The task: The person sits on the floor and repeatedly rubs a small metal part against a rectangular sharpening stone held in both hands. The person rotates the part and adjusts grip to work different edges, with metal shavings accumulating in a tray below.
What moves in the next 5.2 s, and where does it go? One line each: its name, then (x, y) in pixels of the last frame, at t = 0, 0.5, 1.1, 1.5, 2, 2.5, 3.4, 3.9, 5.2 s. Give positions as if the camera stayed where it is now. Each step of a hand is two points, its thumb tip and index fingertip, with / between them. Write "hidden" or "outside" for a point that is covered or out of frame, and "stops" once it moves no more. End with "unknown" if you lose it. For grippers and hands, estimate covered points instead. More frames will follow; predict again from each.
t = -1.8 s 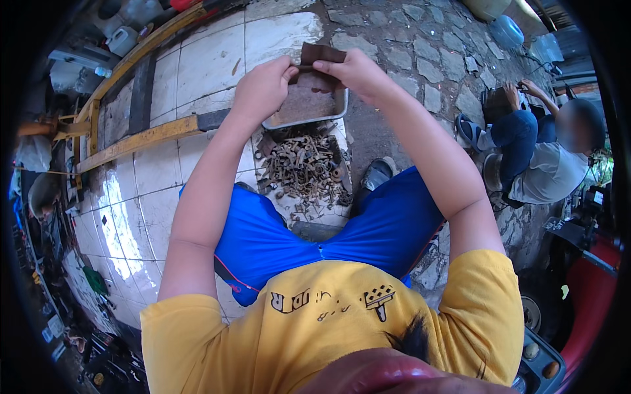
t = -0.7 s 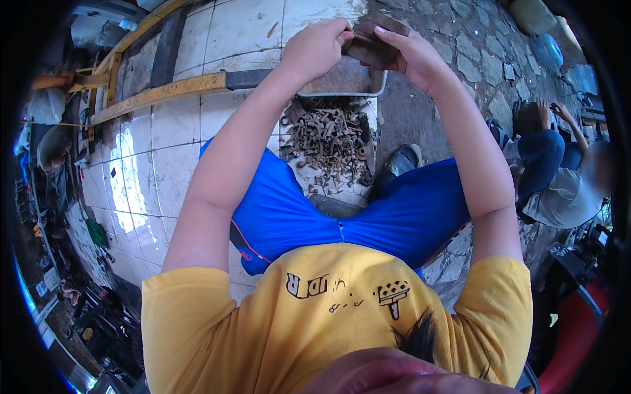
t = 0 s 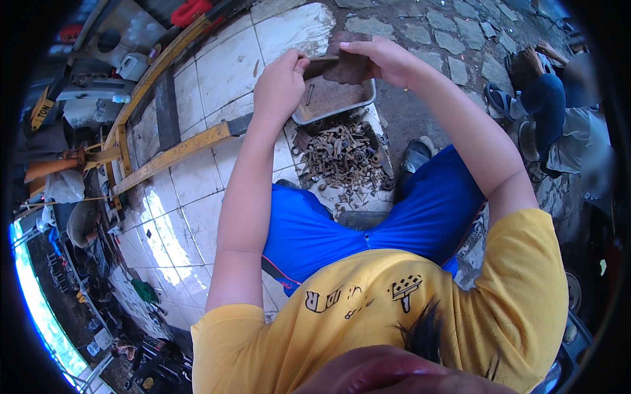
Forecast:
brown sandpaper sheet: (347, 59) (341, 60) (336, 64) (340, 50) (338, 45) (337, 47) (336, 47) (335, 52) (333, 59)
right hand: (341, 46)/(334, 52) (334, 46)/(329, 57) (333, 51)/(324, 59) (331, 54)/(322, 52) (330, 43)/(324, 48) (332, 42)/(325, 51) (330, 44)/(325, 52) (327, 49)/(322, 58) (330, 49)/(324, 58)

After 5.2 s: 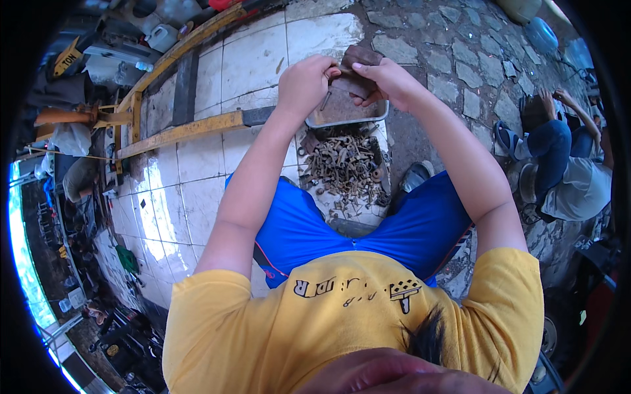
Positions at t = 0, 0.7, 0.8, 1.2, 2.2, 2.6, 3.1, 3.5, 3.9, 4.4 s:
brown sandpaper sheet: (357, 71) (356, 71) (354, 76) (358, 73) (375, 60) (377, 64) (381, 59) (374, 94) (369, 78) (362, 90)
long rusty bolt: (342, 69) (343, 70) (342, 72) (341, 71) (338, 59) (348, 59) (353, 71) (356, 76) (347, 78) (350, 90)
left hand: (336, 71)/(334, 67) (338, 70)/(331, 70) (338, 71)/(331, 71) (337, 69)/(331, 69) (335, 62)/(333, 62) (349, 54)/(353, 54) (358, 75)/(360, 67) (351, 78)/(363, 89) (341, 84)/(345, 93) (347, 88)/(348, 99)
right hand: (356, 61)/(349, 68) (356, 61)/(350, 69) (351, 69)/(346, 76) (354, 64)/(347, 72) (374, 63)/(381, 65) (373, 63)/(370, 60) (381, 55)/(375, 48) (377, 77)/(367, 60) (370, 84)/(360, 65) (372, 93)/(359, 74)

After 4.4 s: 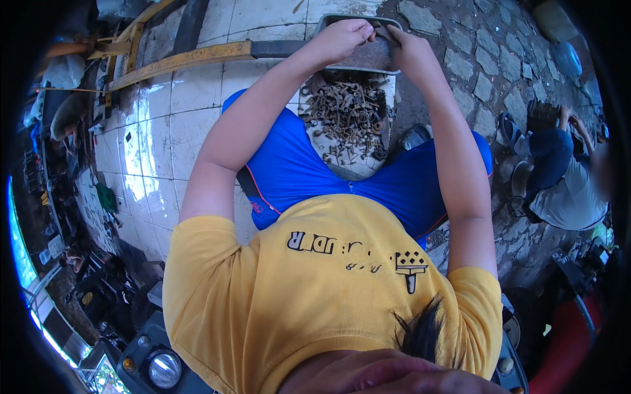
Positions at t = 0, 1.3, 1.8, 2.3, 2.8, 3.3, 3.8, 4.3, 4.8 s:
brown sandpaper sheet: (386, 34) (388, 37) (384, 41) (378, 20) (364, 21) (371, 41) stops
long rusty bolt: (375, 32) (361, 23) (362, 28) (366, 24) hidden hidden hidden hidden hidden
left hand: (373, 29)/(370, 40) (355, 27)/(353, 20) (367, 36)/(363, 29) (368, 27)/(371, 35) (360, 26)/(358, 26) (368, 37)/(357, 39) stops
right hand: (396, 39)/(387, 19) (381, 38)/(379, 30) (379, 42)/(377, 35) (388, 28)/(381, 9) (372, 30)/(366, 13) (376, 35)/(370, 25) stops

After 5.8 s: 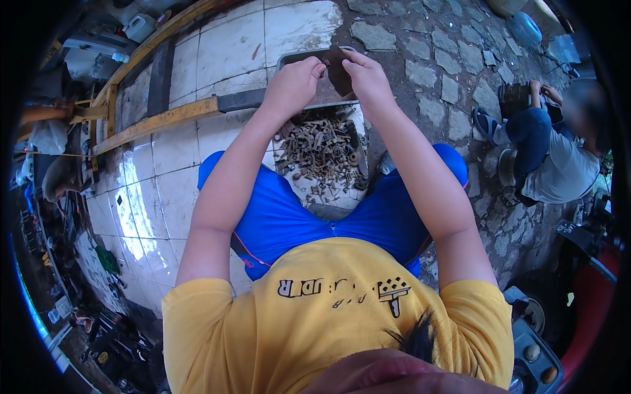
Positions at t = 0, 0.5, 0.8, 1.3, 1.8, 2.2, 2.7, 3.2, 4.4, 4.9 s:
brown sandpaper sheet: (338, 71) (330, 74) (332, 72) (332, 74) (330, 75) (331, 76) (330, 76) (331, 77) (334, 65) (322, 59)
long rusty bolt: (325, 63) hidden hidden hidden hidden hidden hidden hidden (311, 59) (309, 53)

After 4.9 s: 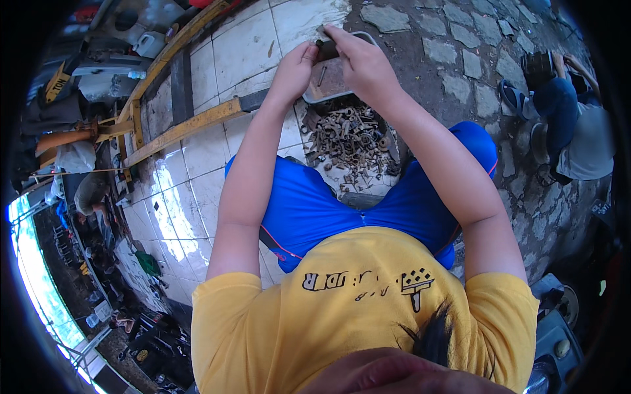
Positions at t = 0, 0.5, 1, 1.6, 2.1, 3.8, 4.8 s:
brown sandpaper sheet: (329, 47) (328, 51) (341, 73) (343, 51) (341, 53) (364, 22) (351, 44)
long rusty bolt: (317, 43) (312, 47) (319, 51) (303, 38) (318, 47) (315, 50) (332, 44)
left hand: (314, 44)/(318, 54) (310, 47)/(314, 59) (316, 49)/(317, 59) (309, 38)/(315, 40) (308, 40)/(311, 41) (308, 55)/(308, 48) (322, 45)/(323, 41)
right hand: (341, 49)/(331, 30) (341, 60)/(333, 41) (346, 69)/(334, 56) (347, 44)/(340, 38) (334, 48)/(333, 41) (366, 17)/(355, 19) (353, 33)/(347, 38)

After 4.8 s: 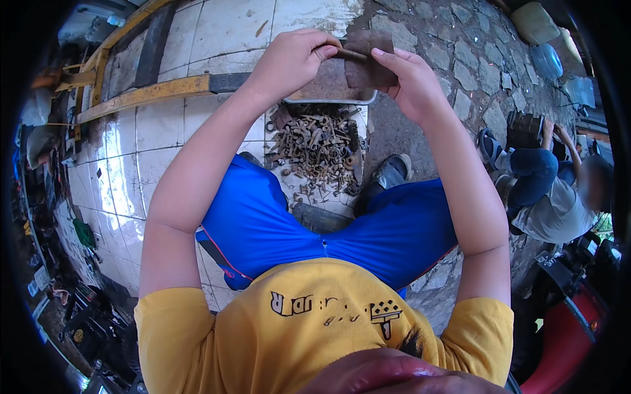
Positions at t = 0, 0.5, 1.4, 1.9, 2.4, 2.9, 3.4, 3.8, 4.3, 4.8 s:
long rusty bolt: (346, 53) (346, 58) (350, 57) (350, 59) (347, 59) (345, 59) (342, 59) (336, 59) (332, 63) (343, 59)
left hand: (335, 51)/(336, 45) (326, 54)/(329, 51) (340, 57)/(334, 55) (342, 58)/(331, 62) (339, 59)/(333, 59) (339, 60)/(332, 54) (339, 63)/(331, 55) (338, 65)/(331, 53) (338, 63)/(331, 64) (337, 61)/(328, 61)
right hand: (377, 50)/(365, 52) (377, 47)/(365, 51) (370, 55)/(360, 52) (370, 57)/(364, 47) (372, 51)/(363, 46) (372, 46)/(358, 51) (369, 50)/(361, 57) (361, 55)/(352, 54) (360, 60)/(352, 53) (365, 48)/(355, 56)

